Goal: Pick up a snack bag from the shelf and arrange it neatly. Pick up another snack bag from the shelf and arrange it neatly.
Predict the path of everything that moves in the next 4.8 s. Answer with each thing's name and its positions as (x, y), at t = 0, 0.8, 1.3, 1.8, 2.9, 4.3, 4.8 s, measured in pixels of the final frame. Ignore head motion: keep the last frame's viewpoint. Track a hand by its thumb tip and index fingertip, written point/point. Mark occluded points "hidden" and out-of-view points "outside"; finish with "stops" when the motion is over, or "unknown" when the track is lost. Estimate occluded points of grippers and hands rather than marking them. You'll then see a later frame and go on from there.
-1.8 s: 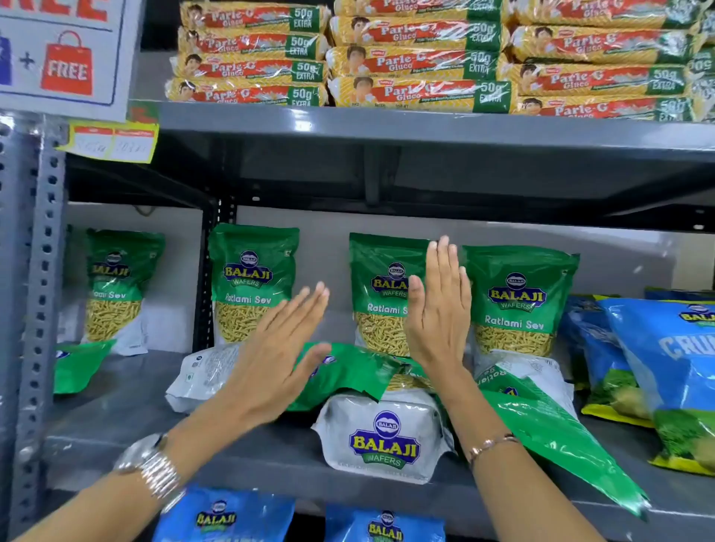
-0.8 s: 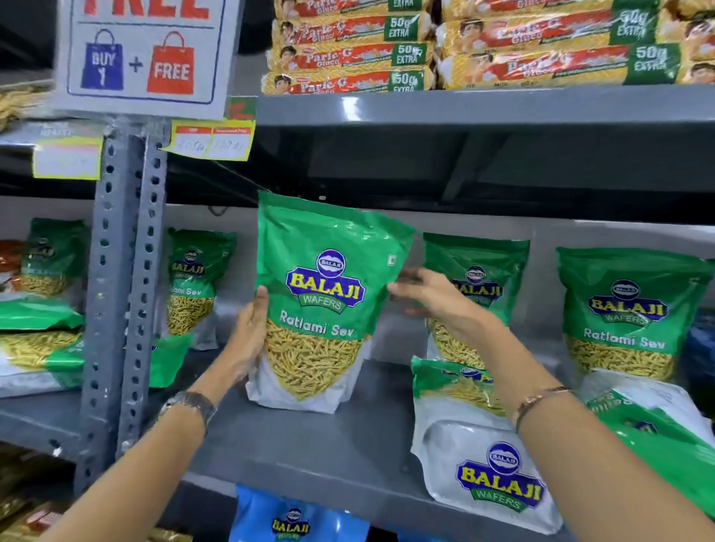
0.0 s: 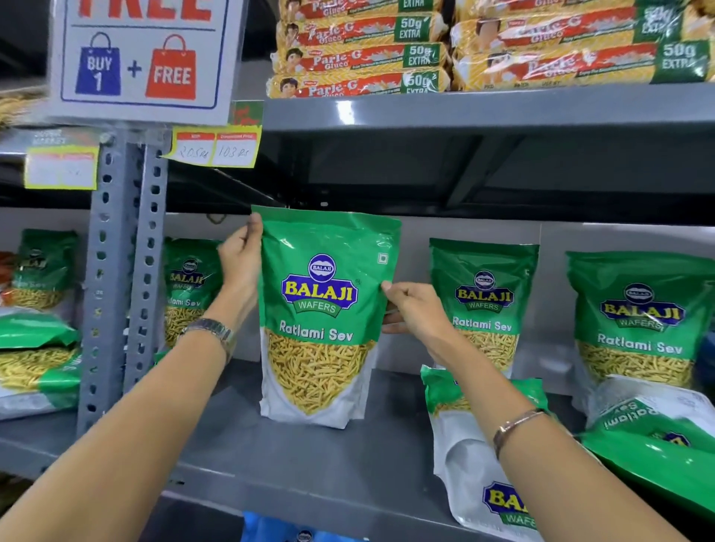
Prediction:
green Balaji Ratlami Sev bag: (320, 317) (322, 319) (296, 326) (285, 332) stops
green Balaji Ratlami Sev bag: (475, 449) (475, 449) (475, 449) (505, 456) (504, 349) (502, 352) (507, 360)
left hand: (258, 209)/(265, 238) (305, 333)/(300, 335) (273, 342)/(266, 345) (470, 368)/(426, 375) (446, 246)/(429, 245) (507, 411)/(469, 367) (595, 465)/(496, 371)
right hand: (381, 284)/(372, 299) (338, 334)/(349, 324) (314, 341)/(339, 330) (497, 398)/(523, 366) (529, 392)/(545, 339) (533, 446)/(531, 381) (568, 433)/(582, 368)

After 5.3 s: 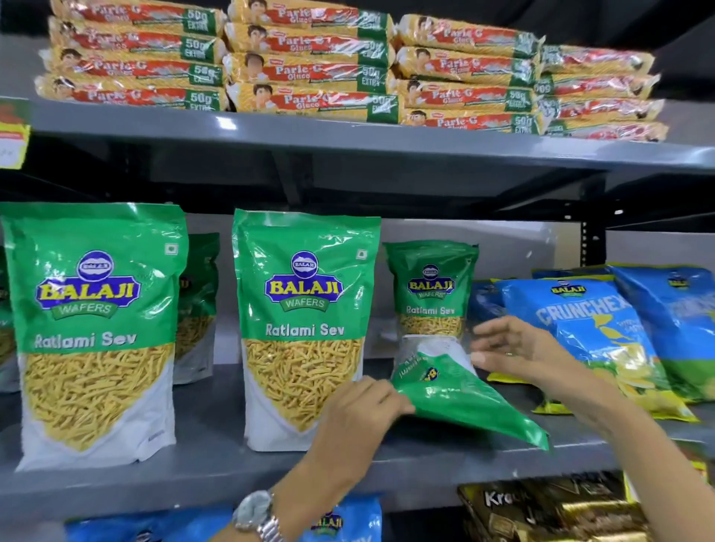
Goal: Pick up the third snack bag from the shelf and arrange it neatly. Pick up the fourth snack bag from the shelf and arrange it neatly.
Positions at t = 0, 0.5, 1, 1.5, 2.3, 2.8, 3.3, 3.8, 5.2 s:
green Balaji Ratlami Sev bag: (95, 335) (95, 335) (95, 335) (95, 335) (95, 335) (95, 335) (95, 335) (95, 335) (120, 329)
green Balaji Ratlami Sev bag: (304, 331) (304, 331) (304, 331) (304, 331) (304, 331) (304, 331) (304, 331) (312, 328) (335, 326)
green Balaji Ratlami Sev bag: (456, 389) (451, 317) (440, 318) (446, 317) (457, 324) (459, 325) (482, 324) stops
left hand: (412, 407)/(409, 409) (427, 215)/(413, 211) (414, 326)/(399, 324) (419, 327)/(410, 328) (448, 362)/(409, 341) (460, 404)/(413, 350) (485, 405)/(426, 338) (287, 356)/(227, 307) (84, 376)/(50, 352)
right hand: (470, 366)/(470, 337) (474, 248)/(485, 247) (491, 283)/(490, 279) (494, 281)/(491, 283) (478, 331)/(466, 327) (476, 413)/(480, 356) (505, 390)/(511, 343) (316, 386)/(369, 332) (122, 398)/(204, 348)

